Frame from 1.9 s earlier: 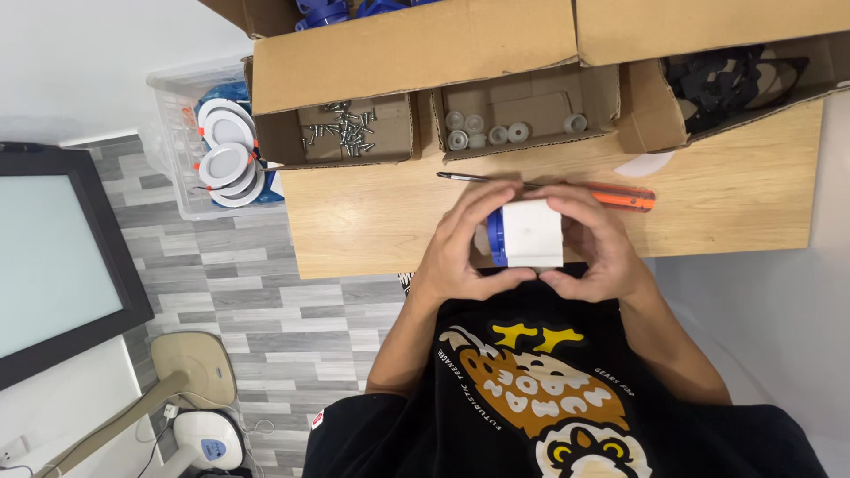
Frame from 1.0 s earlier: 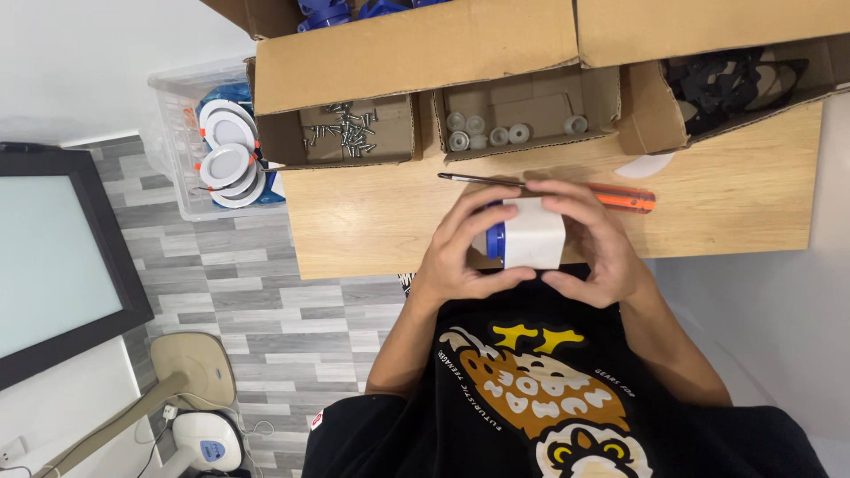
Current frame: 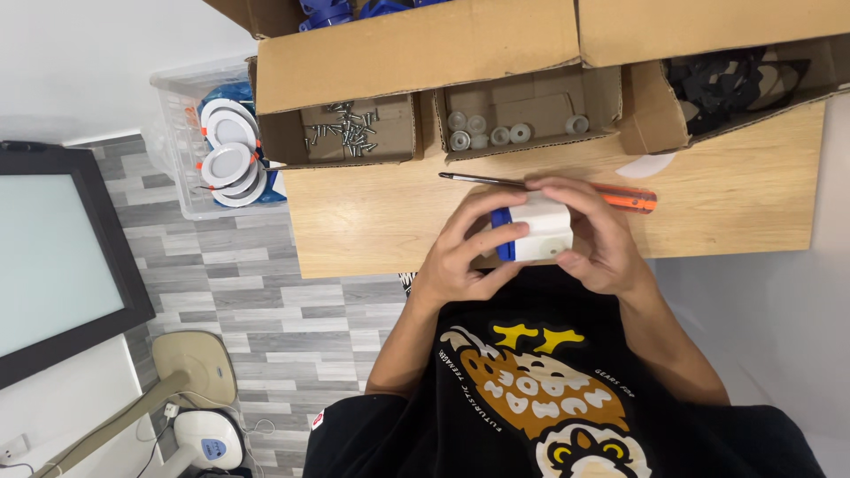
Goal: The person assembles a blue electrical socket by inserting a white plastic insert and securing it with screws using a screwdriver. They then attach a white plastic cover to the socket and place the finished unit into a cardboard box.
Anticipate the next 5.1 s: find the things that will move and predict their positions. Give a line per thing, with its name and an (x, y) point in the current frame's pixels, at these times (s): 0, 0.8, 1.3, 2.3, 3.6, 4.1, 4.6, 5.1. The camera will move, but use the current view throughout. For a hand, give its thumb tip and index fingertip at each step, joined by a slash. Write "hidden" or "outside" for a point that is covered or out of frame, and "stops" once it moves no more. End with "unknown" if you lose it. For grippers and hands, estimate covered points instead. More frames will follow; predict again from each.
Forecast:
assembled white and blue socket: (534, 230) (340, 264) (204, 148) hidden hidden hidden hidden hidden
blue socket with black back: hidden hidden hidden hidden hidden (493, 238) (529, 245) (534, 245)
left hand: (529, 256)/(531, 226) (365, 303)/(302, 275) (223, 142)/(183, 139) unknown
right hand: (560, 258)/(547, 184) (537, 274)/(527, 226) (533, 263)/(516, 234) (513, 283)/(496, 268) (547, 278)/(529, 269) (734, 105)/(727, 82) (682, 78)/(742, 37) (717, 55)/(751, 48)

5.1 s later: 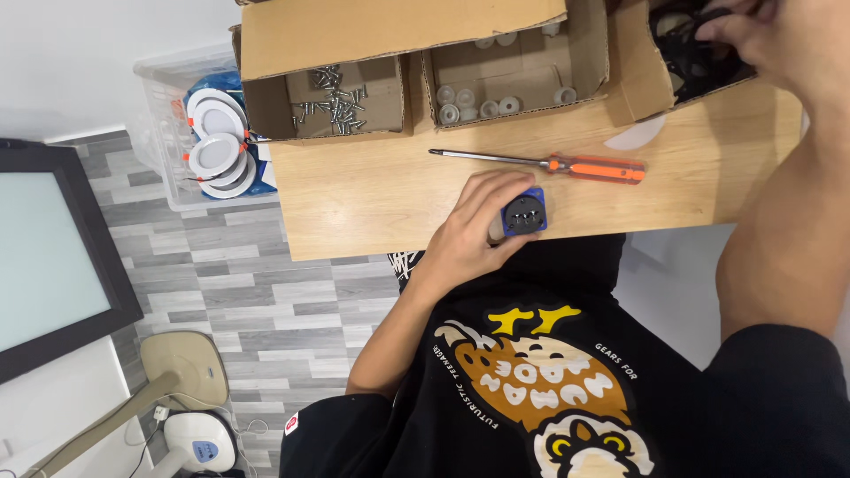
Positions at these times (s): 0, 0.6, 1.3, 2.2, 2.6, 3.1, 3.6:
black square gasket: (711, 21) (697, 171) (533, 222) (522, 202) stops
left hand: (541, 237)/(531, 182) (541, 241)/(520, 171) (516, 237)/(527, 240) (506, 218)/(517, 220) stops
right hand: (699, 29)/(732, 21) (740, 164)/(722, 143) (536, 222)/(536, 227) (544, 208)/(540, 210) (543, 209)/(539, 214) (539, 211)/(536, 213) (538, 214)/(538, 218)

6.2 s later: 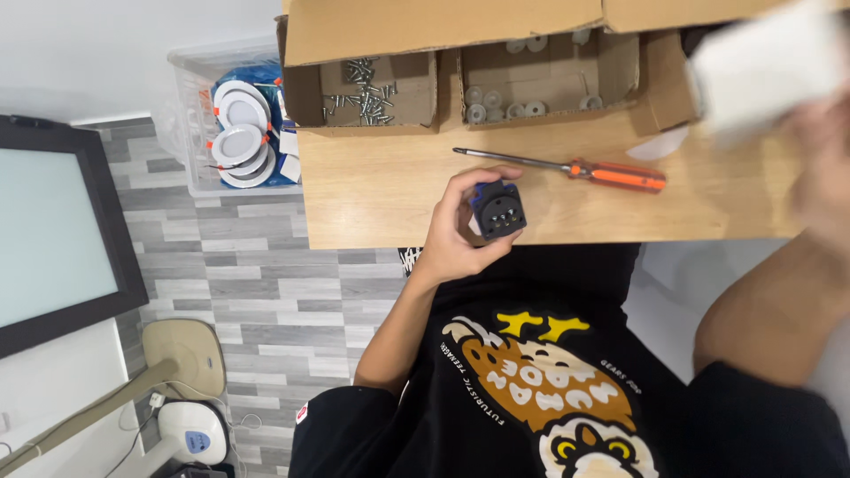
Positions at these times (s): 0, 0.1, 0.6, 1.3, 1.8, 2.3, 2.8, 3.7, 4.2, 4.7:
blue socket with black back: (498, 208) (487, 206) (466, 205) (546, 222) (547, 221) (541, 221) (537, 222) (535, 223) (537, 222) (542, 221)
black square gasket: (499, 211) (489, 209) (467, 207) hidden hidden hidden hidden hidden hidden hidden
white plastic socket housing: (768, 66) (650, 154) (550, 217) (562, 216) (559, 222) (553, 224) (546, 229) (534, 238) (535, 237) (541, 230)
small white round plastic insert: hidden hidden hidden hidden hidden hidden hidden hidden (486, 85) (623, 152)
left hand: (520, 231)/(499, 178) (511, 229)/(492, 172) (465, 233)/(464, 165) (551, 243)/(559, 204) (552, 242)/(561, 216) (557, 242)/(551, 227) (551, 249)/(545, 227) (545, 249)/(547, 223) (546, 252)/(546, 224) (550, 245)/(554, 216)
right hand: (770, 138)/(750, 149) (690, 178)/(684, 178) (535, 241)/(559, 219) (523, 239)/(561, 184) (524, 239)/(560, 186) (531, 241)/(560, 190) (567, 274)/(557, 177) (467, 104)/(476, 93) (494, 74)/(483, 80) (625, 157)/(616, 145)

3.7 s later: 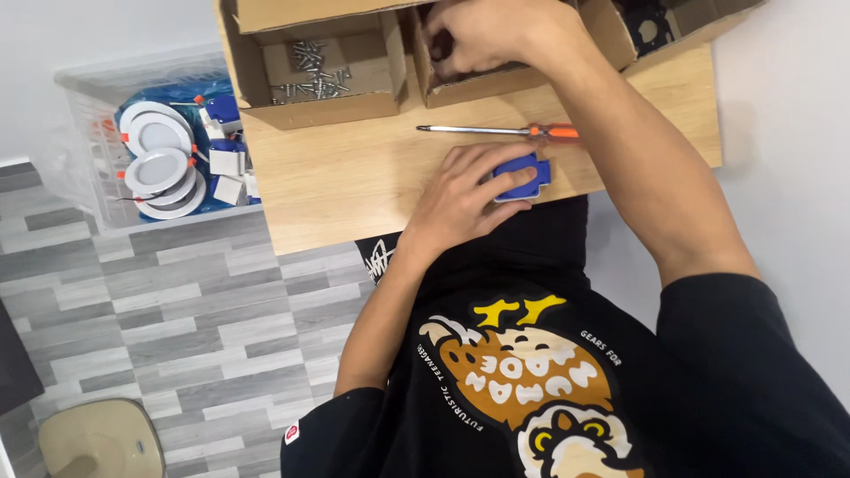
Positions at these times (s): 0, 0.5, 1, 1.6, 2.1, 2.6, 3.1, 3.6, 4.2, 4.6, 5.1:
blue socket with black back: (519, 177) (523, 174) (529, 169) (530, 163) (529, 160) (530, 166) (535, 174) (540, 172) (532, 178) (528, 174) (528, 169)
white plastic socket housing: (521, 191) (522, 189) (527, 181) (526, 162) (525, 158) (537, 147) (538, 150) (535, 144) (504, 192) (499, 190) (498, 185)
small white round plastic insert: hidden (453, 52) (594, 90) (565, 171) (552, 164) (550, 170) (546, 177) (543, 171) hidden hidden hidden
orange-handled screwdriver: (535, 130) (535, 130) (535, 130) (535, 130) (535, 130) (535, 130) (535, 130) (535, 130) (535, 136) (550, 142) (471, 46)
left hand: (531, 202)/(533, 173) (534, 203)/(533, 172) (538, 194)/(539, 163) (535, 186)/(534, 140) (537, 181)/(530, 139) (532, 180)/(532, 148) (534, 182)/(538, 163) (531, 175)/(541, 171) (539, 203)/(533, 156) (537, 200)/(528, 149) (537, 195)/(528, 143)
right hand: (434, 76)/(439, 67) (460, 39)/(449, 49) (594, 97)/(588, 83) (560, 184)/(573, 166) (552, 176)/(554, 156) (550, 177)/(552, 161) (546, 184)/(545, 168) (546, 180)/(541, 163) (570, 142)/(575, 122) (613, 156)/(612, 132) (535, 72)/(542, 36)

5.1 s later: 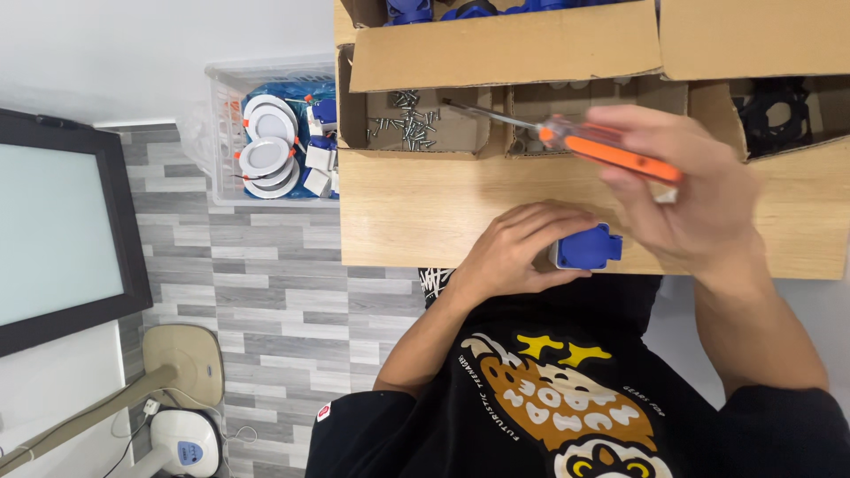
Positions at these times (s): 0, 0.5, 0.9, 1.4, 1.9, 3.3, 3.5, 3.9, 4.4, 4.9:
blue socket with black back: (587, 247) (587, 245) (587, 246) (586, 246) (586, 246) (579, 244) (580, 247) (584, 259) (586, 261) (593, 269)
white plastic socket housing: (554, 252) (554, 250) (554, 250) (553, 245) (553, 245) hidden (572, 267) (558, 266) hidden hidden
orange-handled screwdriver: (549, 133) (500, 128) (514, 127) (708, 170) (701, 215) hidden (751, 301) (721, 282) (688, 290) (715, 296)
small metal screw: hidden hidden hidden (490, 138) (514, 222) hidden (592, 284) (615, 265) (619, 266) (630, 286)
left hand: (592, 272)/(593, 222) (588, 271)/(586, 220) (590, 274)/(589, 218) (543, 265)/(549, 212) (530, 236)/(526, 211) (589, 291)/(596, 243) (570, 270)/(601, 241) (572, 287)/(605, 249) (577, 288)/(614, 252) (591, 295)/(617, 251)
right hand: (609, 170)/(623, 139) (535, 151)/(541, 128) (556, 158)/(566, 127) (842, 205)/(804, 154) (835, 220)/(792, 187) unknown

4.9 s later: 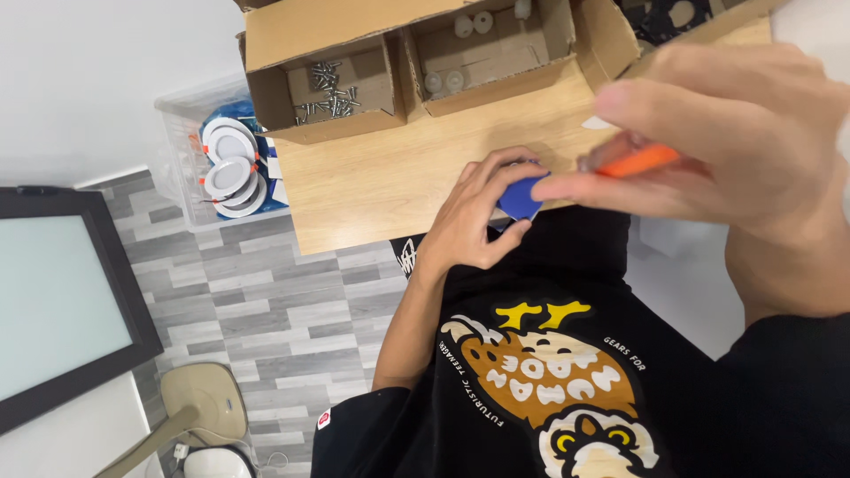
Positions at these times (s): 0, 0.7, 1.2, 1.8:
blue socket with black back: (523, 197) (524, 203) (522, 200) (519, 163)
white plastic socket housing: hidden (522, 222) (523, 220) (526, 185)
orange-handled screwdriver: (598, 170) (581, 144) (612, 185) (591, 95)
small metal screw: (546, 196) (562, 221) (576, 254) (571, 178)
left hand: (529, 223)/(541, 173) (532, 231)/(537, 182) (530, 227)/(540, 175) (529, 193)/(545, 132)
right hand: (536, 192)/(617, 122) (538, 169)/(606, 133) (662, 142)/(602, 151) (523, 95)/(576, 10)

